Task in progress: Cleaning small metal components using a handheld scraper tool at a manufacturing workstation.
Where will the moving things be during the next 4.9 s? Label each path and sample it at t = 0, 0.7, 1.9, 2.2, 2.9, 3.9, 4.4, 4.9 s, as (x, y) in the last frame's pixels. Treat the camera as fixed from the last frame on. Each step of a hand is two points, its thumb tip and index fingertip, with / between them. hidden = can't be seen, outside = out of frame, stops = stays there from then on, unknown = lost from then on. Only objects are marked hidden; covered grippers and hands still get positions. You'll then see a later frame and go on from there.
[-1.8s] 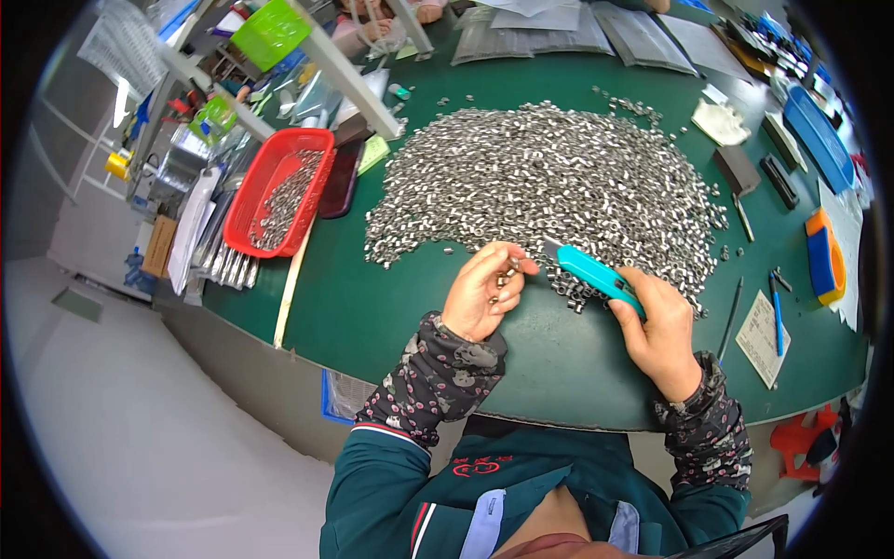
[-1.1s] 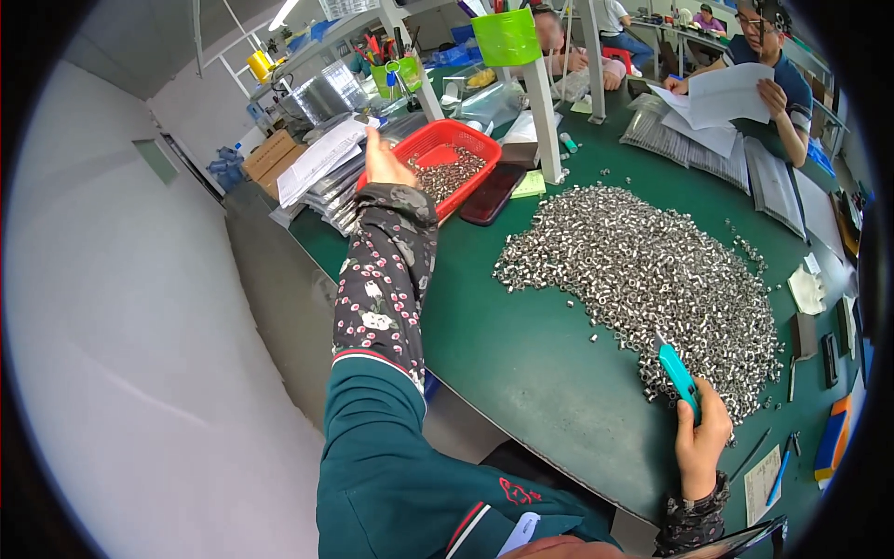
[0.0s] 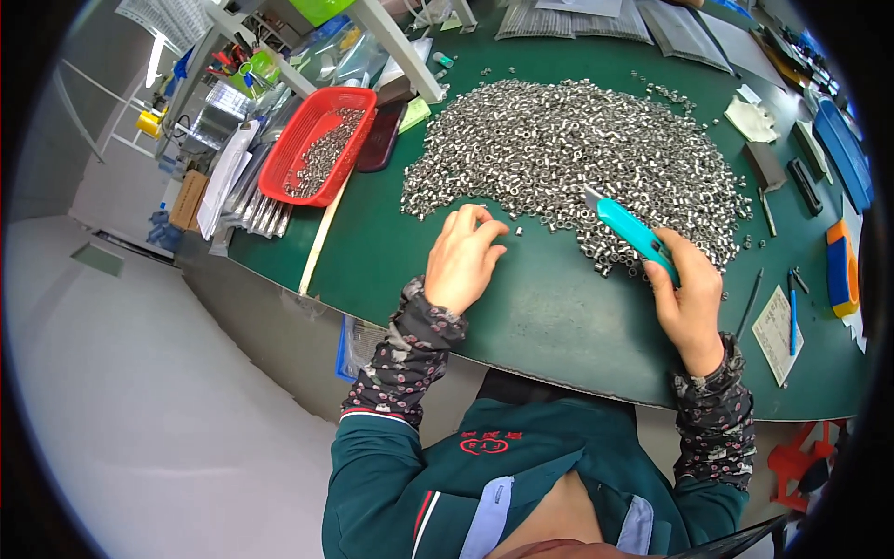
teal utility knife: (633, 233) (724, 209) hidden (628, 200) (464, 313) (485, 164) (556, 160) (663, 210)
left hand: (499, 249)/(502, 234) (524, 230)/(518, 226) (516, 169)/(515, 161) (410, 96)/(423, 99) (332, 60)/(339, 63) (608, 165)/(607, 155) (576, 114)/(571, 106) (527, 165)/(533, 164)
right hand: (654, 264)/(663, 236) (701, 266)/(690, 242) unknown

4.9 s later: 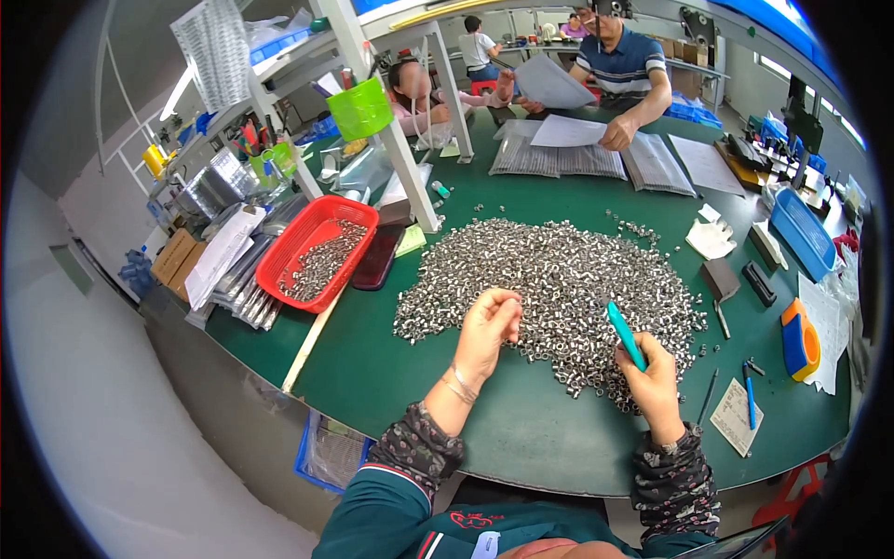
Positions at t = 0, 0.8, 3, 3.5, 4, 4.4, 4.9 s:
teal utility knife: (624, 334) (588, 354) (571, 356) stops
small metal ring part: hidden (505, 308) (527, 320) stops
left hand: (513, 301)/(517, 300) (497, 310)/(501, 305) (521, 317)/(530, 312) (524, 317)/(529, 311) (521, 315)/(526, 313) (522, 315)/(527, 314) (526, 320)/(528, 316)
right hand: (618, 356)/(625, 352) (595, 381)/(603, 358) (589, 383)/(593, 358) stops

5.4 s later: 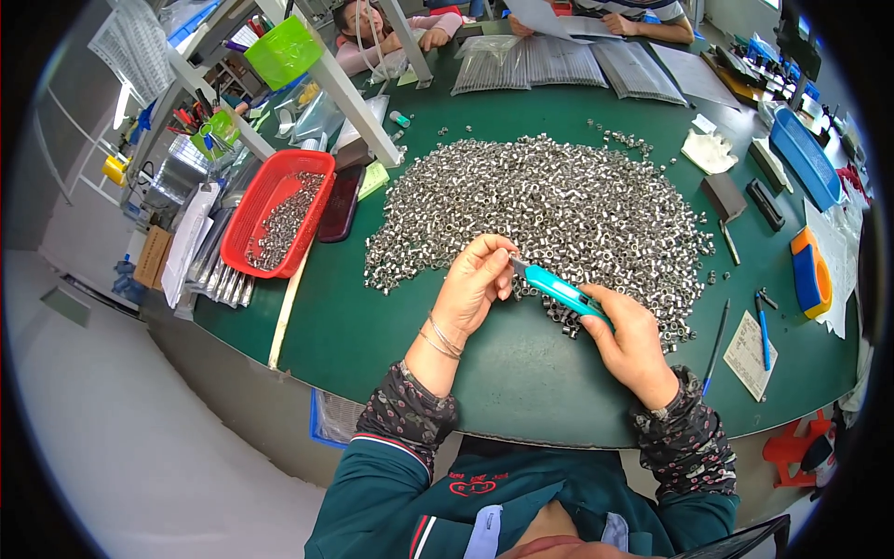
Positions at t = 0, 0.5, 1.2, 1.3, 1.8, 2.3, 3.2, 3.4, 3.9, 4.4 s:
left hand: (502, 254)/(508, 251) (502, 251)/(510, 250) (505, 254)/(506, 265) (506, 254)/(504, 268) (496, 246)/(502, 268) (483, 241)/(501, 248) (497, 247)/(509, 244) (502, 251)/(511, 247) stops

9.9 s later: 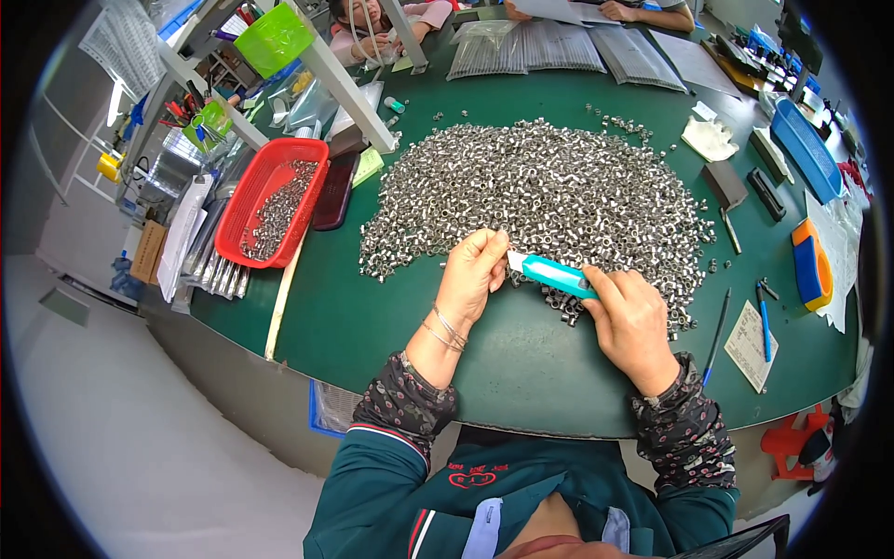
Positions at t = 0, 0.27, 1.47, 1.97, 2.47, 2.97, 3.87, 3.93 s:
teal utility knife: (559, 277) (558, 277) (575, 287) (581, 269) (564, 279) (560, 279) (563, 273) (563, 272)
small metal ring part: (506, 249) (505, 254) (526, 282) (519, 256) (507, 243) stops
left hand: (501, 234)/(506, 252) (503, 235)/(496, 257) (526, 272)/(512, 290) (510, 246)/(517, 260) (498, 235)/(504, 235) (498, 240)/(506, 239) stops
right hand: (592, 305)/(592, 270) (592, 305)/(591, 269) (618, 294)/(605, 272) (626, 283)/(619, 255) (590, 304)/(589, 277) (588, 302)/(584, 278) (594, 299)/(595, 267) (594, 298)/(595, 266)

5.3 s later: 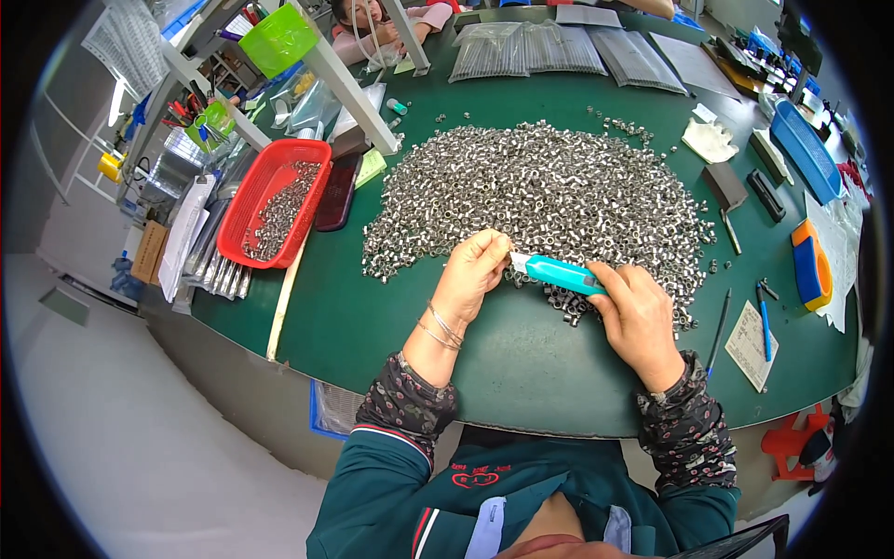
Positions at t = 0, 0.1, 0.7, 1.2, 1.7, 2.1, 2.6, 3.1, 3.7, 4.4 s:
teal utility knife: (563, 275) (562, 276) (557, 287) (552, 323) (569, 281) (569, 281) (572, 281) (583, 273) (580, 276) (571, 281)
left hand: (503, 237)/(508, 253) (503, 237)/(510, 252) (491, 229)/(500, 254) (490, 228)/(501, 240) (493, 231)/(506, 237) (491, 229)/(505, 233) (491, 230)/(503, 225) (514, 286)/(509, 276) (508, 254)/(503, 252) (494, 238)/(501, 234)
right hand: (596, 300)/(597, 270) (596, 300)/(597, 270) (594, 310)/(595, 278) (582, 338)/(581, 313) (592, 306)/(602, 282) (591, 307)/(601, 283) (593, 306)/(603, 283) (601, 298)/(611, 273) (599, 301)/(609, 278) (592, 306)/(604, 279)

